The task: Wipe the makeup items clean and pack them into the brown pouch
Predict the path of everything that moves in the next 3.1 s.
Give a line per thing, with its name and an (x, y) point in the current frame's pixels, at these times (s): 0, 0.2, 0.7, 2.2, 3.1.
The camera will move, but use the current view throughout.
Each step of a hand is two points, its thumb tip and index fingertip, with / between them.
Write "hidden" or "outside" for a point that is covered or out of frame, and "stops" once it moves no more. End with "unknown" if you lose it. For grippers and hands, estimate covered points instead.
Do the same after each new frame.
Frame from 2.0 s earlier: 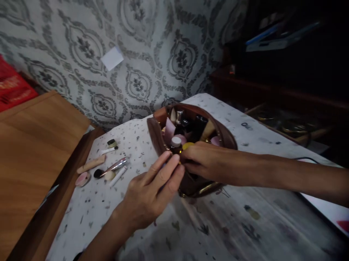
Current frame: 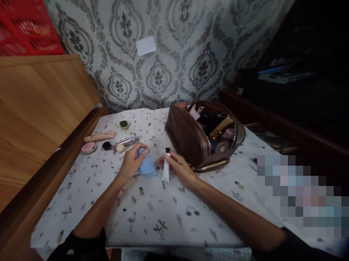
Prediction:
blue cloth: (146, 166) (147, 166) (150, 181) (159, 181) (151, 185)
white tube with black cap: (166, 166) (166, 174) (158, 171) (160, 169) (163, 171)
left hand: (149, 150)/(149, 151) (146, 151)/(149, 148) (156, 163)/(152, 170) (156, 163)/(157, 152) (158, 166)/(156, 172)
right hand: (164, 155)/(163, 161) (158, 163)/(159, 170) (156, 171)/(160, 177) (159, 165)/(159, 166) (163, 163)/(162, 164)

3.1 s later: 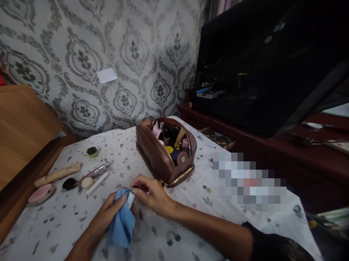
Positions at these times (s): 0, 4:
blue cloth: (122, 222) (158, 163)
left hand: (127, 194)/(128, 202) (153, 162)/(164, 148)
right hand: (131, 190)/(131, 190) (155, 129)/(152, 130)

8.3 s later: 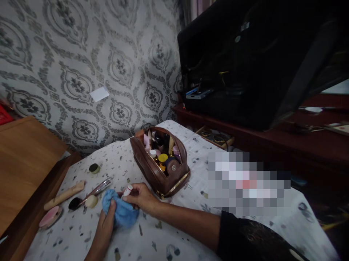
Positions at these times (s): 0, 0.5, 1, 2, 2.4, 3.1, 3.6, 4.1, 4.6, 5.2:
blue cloth: (121, 209) (122, 209) (150, 175) (149, 179) (150, 178) (150, 177) (150, 179) (149, 181) (150, 179) (148, 177)
slim white makeup stick: (126, 192) (127, 190) (167, 122) (140, 140) (139, 141) (141, 141) (142, 142) hidden hidden hidden
left hand: (113, 197)/(116, 193) (119, 183)/(122, 179) (151, 177)/(155, 158) (146, 177)/(150, 160) (148, 177)/(151, 159) (147, 176)/(152, 160) (145, 177)/(152, 160) (142, 179)/(150, 161) stops
right hand: (120, 200)/(125, 198) (129, 198)/(127, 199) (167, 122)/(163, 124) (144, 140)/(139, 140) (142, 140)/(138, 139) (141, 139)/(138, 139) (143, 136)/(141, 135) (146, 145)/(142, 145) (146, 144)/(143, 143) (144, 142)/(142, 144)

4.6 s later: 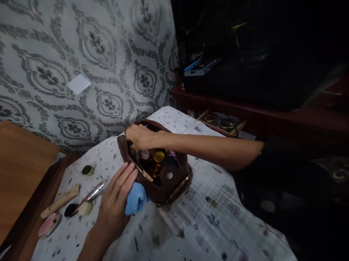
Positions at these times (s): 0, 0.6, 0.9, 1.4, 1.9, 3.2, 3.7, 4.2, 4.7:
blue cloth: (135, 199) (136, 191) (132, 194) (107, 211) (73, 222) (87, 220) (107, 213) (112, 213) (106, 223)
small cream-colored jar: (86, 208) (86, 208) (86, 208) (86, 208) (86, 208) (95, 218) (118, 211) (120, 215) (113, 212)
left hand: (130, 193)/(137, 171) (131, 190)/(136, 168) (128, 193)/(129, 169) (98, 214)/(106, 195) (68, 215)/(70, 208) (93, 218)/(95, 208) (108, 215)/(112, 208) (109, 214)/(117, 203) (100, 208)/(110, 203)
right hand: (134, 145)/(131, 143) (131, 143)/(131, 143) (130, 137)/(130, 139) (125, 154)/(123, 152) (101, 234)/(94, 236) (115, 228)/(109, 214) (111, 227)/(116, 216) (119, 222)/(116, 217) (109, 228)/(108, 209)

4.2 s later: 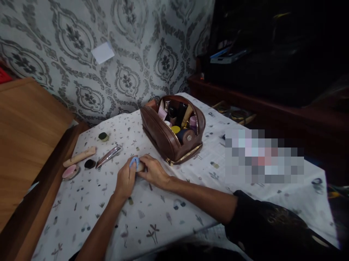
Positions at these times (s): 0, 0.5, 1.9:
blue cloth: (135, 163) (129, 170) (131, 169)
left hand: (134, 162)/(137, 159) (125, 158)/(131, 158) (131, 165)/(136, 162)
right hand: (139, 171)/(137, 167) (134, 172)/(132, 159) (137, 178)/(136, 166)

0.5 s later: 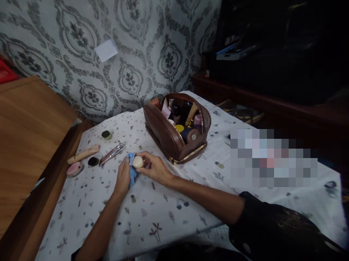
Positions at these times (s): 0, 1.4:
left hand: (128, 157)/(134, 157) (134, 163)/(139, 161)
right hand: (137, 170)/(135, 158) (140, 177)/(139, 165)

